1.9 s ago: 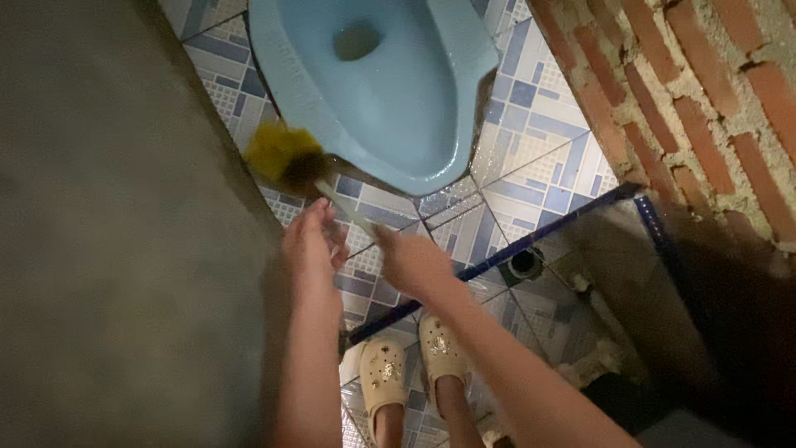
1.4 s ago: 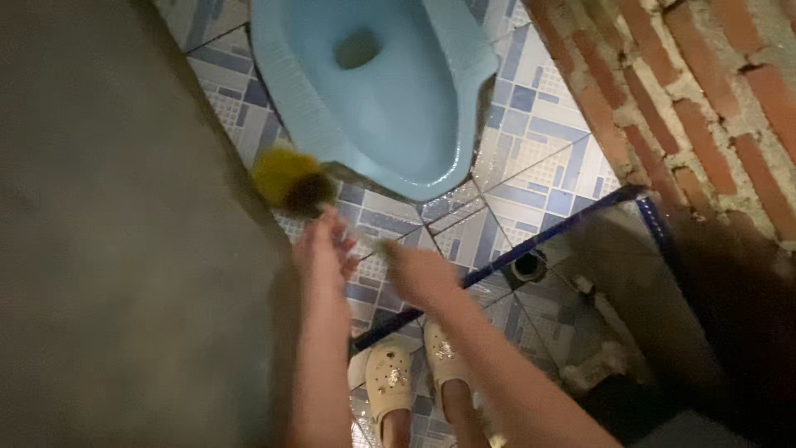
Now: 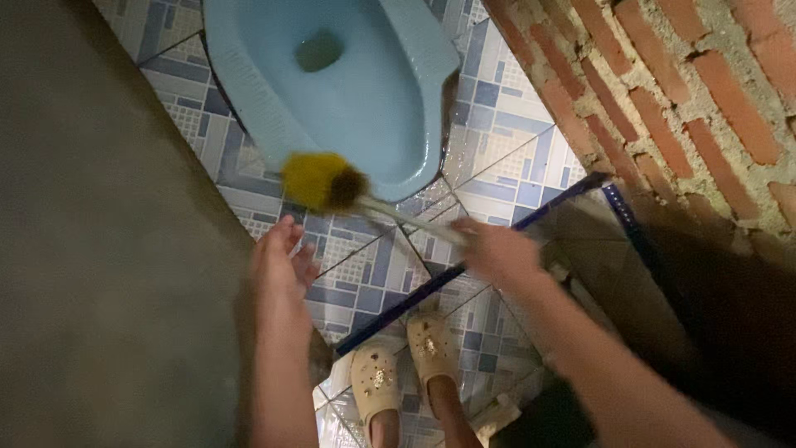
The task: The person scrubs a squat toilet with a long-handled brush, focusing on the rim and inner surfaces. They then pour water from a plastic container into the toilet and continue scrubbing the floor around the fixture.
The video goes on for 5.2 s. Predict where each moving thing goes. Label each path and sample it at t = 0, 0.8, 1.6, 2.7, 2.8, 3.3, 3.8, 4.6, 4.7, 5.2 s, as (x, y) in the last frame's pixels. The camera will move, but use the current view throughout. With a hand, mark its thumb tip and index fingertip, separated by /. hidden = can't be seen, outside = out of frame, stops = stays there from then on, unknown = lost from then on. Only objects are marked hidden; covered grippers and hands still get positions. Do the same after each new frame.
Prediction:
yellow long-handled toilet brush: (361, 199) (334, 202) (362, 226) (392, 238) (344, 257) (436, 240) (361, 281) (416, 264) (454, 235) (392, 293)
left hand: (284, 225)/(288, 223) (283, 227)/(289, 226) (283, 223)/(288, 219) (289, 215)/(295, 216) (290, 213)/(296, 216) (293, 211)/(301, 215) (294, 209)/(302, 206) (329, 220)/(332, 223) (341, 225)/(344, 227) (350, 229)/(356, 230)
right hand: (459, 253)/(455, 228) (423, 229)/(419, 210) (463, 258)/(452, 236) (488, 266)/(478, 245) (431, 284)/(422, 265) (542, 259)/(533, 248) (469, 290)/(453, 273) (517, 318)/(508, 289) (541, 307)/(538, 279) (476, 369)/(472, 330)

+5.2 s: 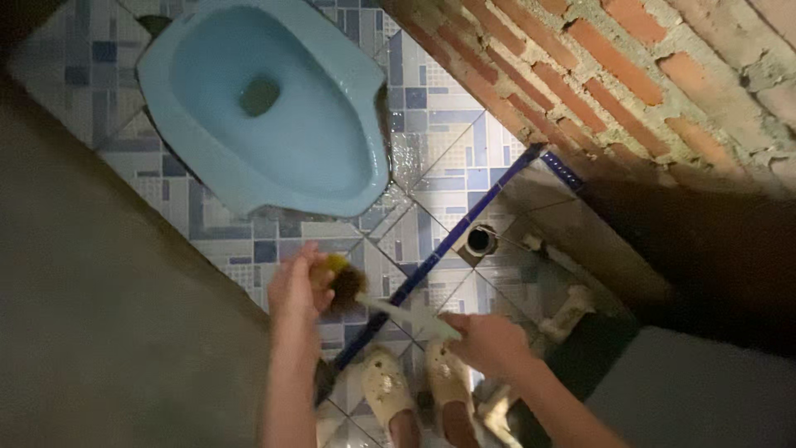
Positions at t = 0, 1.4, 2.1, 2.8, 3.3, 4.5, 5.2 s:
yellow long-handled toilet brush: (362, 299) (401, 239) (420, 205) (422, 188) (367, 222) (411, 207) (429, 229)
left hand: (305, 251)/(313, 250) (296, 254)/(303, 241) (292, 251)/(296, 246) (291, 254)/(296, 255) (324, 241)/(325, 241) (340, 238)/(345, 237) (332, 249)/(338, 242)
right hand: (449, 348)/(442, 315) (464, 316)/(470, 293) (469, 283)/(482, 270) (477, 262)/(484, 244) (443, 273)/(440, 250) (422, 307)/(416, 328) (450, 325)/(438, 348)

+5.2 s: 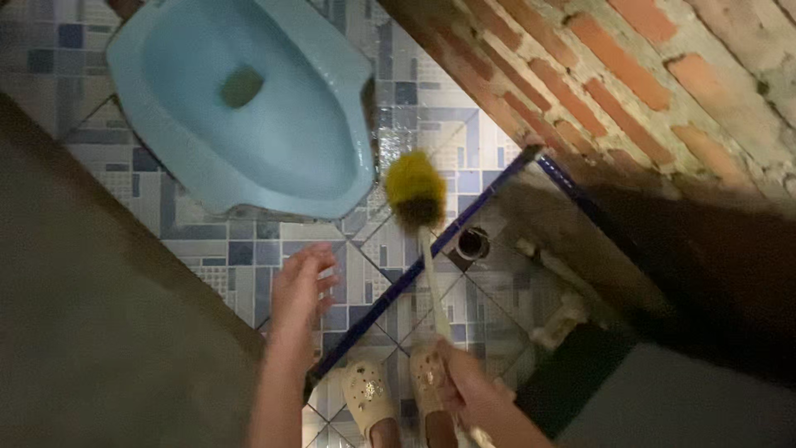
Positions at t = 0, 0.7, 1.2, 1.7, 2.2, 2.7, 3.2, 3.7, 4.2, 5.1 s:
yellow long-handled toilet brush: (423, 231) (415, 190) (407, 134) (408, 211) (417, 200) (419, 133) (412, 224) (431, 137) (450, 129) (343, 243)
left hand: (319, 254)/(326, 246) (290, 267)/(300, 254) (281, 268)/(290, 258) (311, 260)/(316, 250) (312, 257)/(320, 248) (312, 256)/(319, 247) (320, 249)/(327, 240) (322, 252)/(328, 239) (322, 249)/(328, 241) (230, 98)/(236, 79)
right hand: (443, 332)/(430, 356) (451, 282)/(450, 299) (441, 212)/(436, 222) (437, 310)/(427, 328) (432, 295)/(423, 310) (444, 209)/(437, 228) (428, 331)/(417, 354) (462, 207)/(472, 201) (479, 209)/(485, 194) (405, 278)/(391, 260)

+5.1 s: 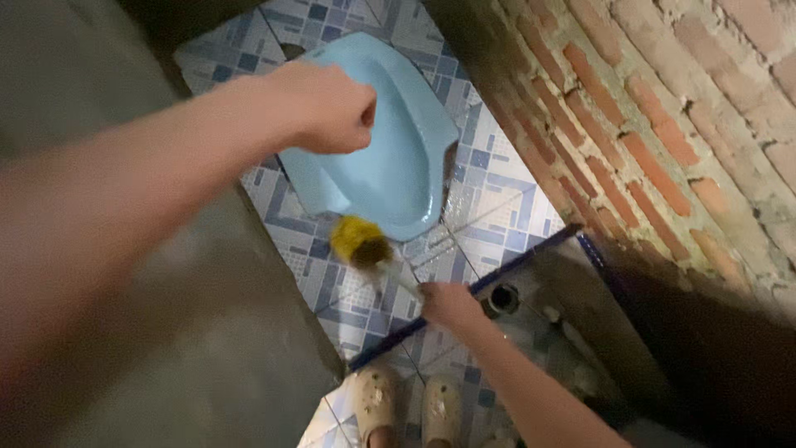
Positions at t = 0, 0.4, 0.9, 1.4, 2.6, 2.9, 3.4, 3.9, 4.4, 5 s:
yellow long-handled toilet brush: (382, 264) (311, 234) (326, 230) (312, 238) (306, 228) (396, 247) (310, 213) (335, 230) (381, 246) (408, 257)
left hand: (353, 134)/(356, 121) (284, 77)/(269, 54) (263, 94)/(244, 87) (246, 117)/(261, 114) (266, 73)/(257, 62) (263, 75)/(249, 58) (276, 74)/(253, 54) (274, 94)/(251, 81) (343, 156)/(333, 143) (329, 165)/(322, 153)
right hand: (429, 306)/(419, 288) (354, 278)/(346, 259) (372, 263)/(372, 257) (363, 270)/(351, 265) (347, 251)/(354, 251) (448, 254)/(453, 248) (368, 234)/(360, 230) (382, 249)/(385, 250) (434, 261)/(437, 255) (466, 274)/(468, 266)

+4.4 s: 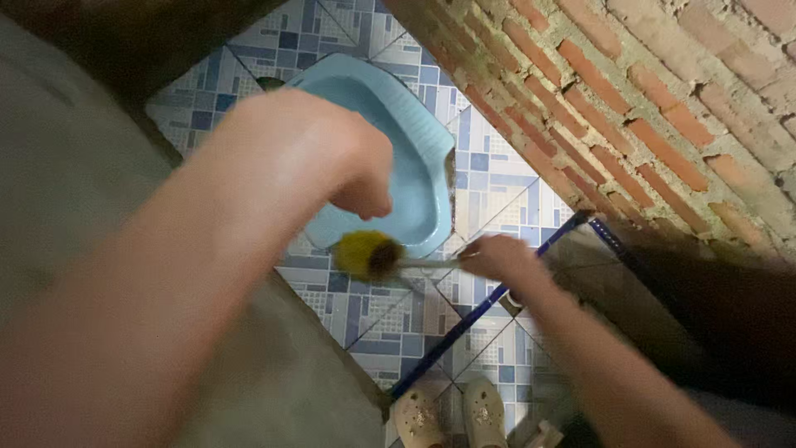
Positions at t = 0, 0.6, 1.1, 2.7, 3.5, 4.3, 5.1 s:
yellow long-handled toilet brush: (400, 263) (430, 269) (381, 276) (393, 287) (390, 286) (509, 227) (502, 236)
clear round plastic container: hidden hidden hidden hidden hidden (359, 94) (437, 228)
left hand: (370, 206)/(352, 190) (356, 218)/(342, 202) (324, 190)/(317, 181) outside (104, 69)/(31, 52) (388, 152)/(343, 148) (438, 261)/(425, 232)
right hand: (458, 268)/(458, 260) (494, 276)/(492, 267) (450, 291)/(440, 284) (455, 300)/(455, 293) (459, 302)/(454, 293) (555, 274)/(552, 265) (549, 287)/(543, 276)

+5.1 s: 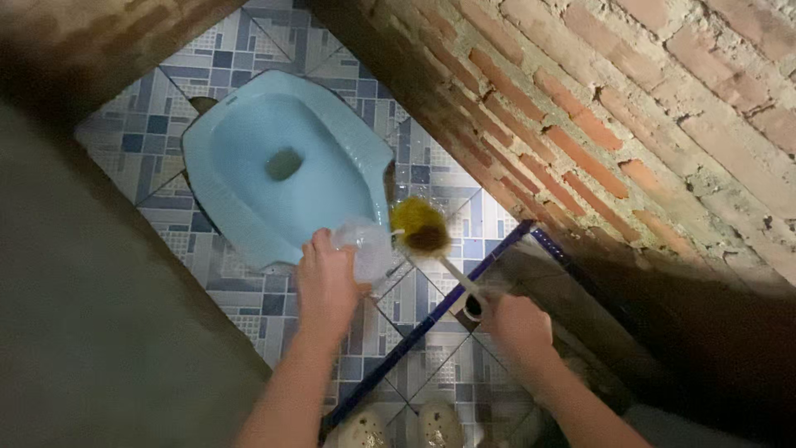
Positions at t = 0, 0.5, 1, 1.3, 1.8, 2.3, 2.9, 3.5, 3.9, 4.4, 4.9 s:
yellow long-handled toilet brush: (442, 258) (412, 277) (397, 299) (442, 261) (430, 272) (373, 307) (355, 301) (428, 285) (422, 285) (353, 319) (70, 263)
clear round plastic container: (362, 251) (319, 247) (293, 280) (279, 293) (273, 314) (256, 324) (244, 337) (241, 307) (213, 244) (125, 277) hidden
left hand: (363, 284)/(350, 255) (321, 284)/(305, 256) (303, 318)/(279, 300) (301, 331)/(274, 324) (301, 344)/(272, 345) (281, 365)/(256, 353) (258, 363)/(244, 350) (283, 332)/(249, 341) (264, 261)/(221, 273) (211, 296)/(141, 325) unknown
right hand: (486, 308)/(484, 297) (481, 315)/(501, 321) (474, 339)/(464, 320) (484, 329)/(489, 320) (486, 318)/(500, 331) (438, 347)/(457, 365) (407, 371)/(417, 369) (463, 370)/(480, 390) (476, 356)/(491, 369) (395, 359)/(402, 349) (171, 365)/(168, 386)

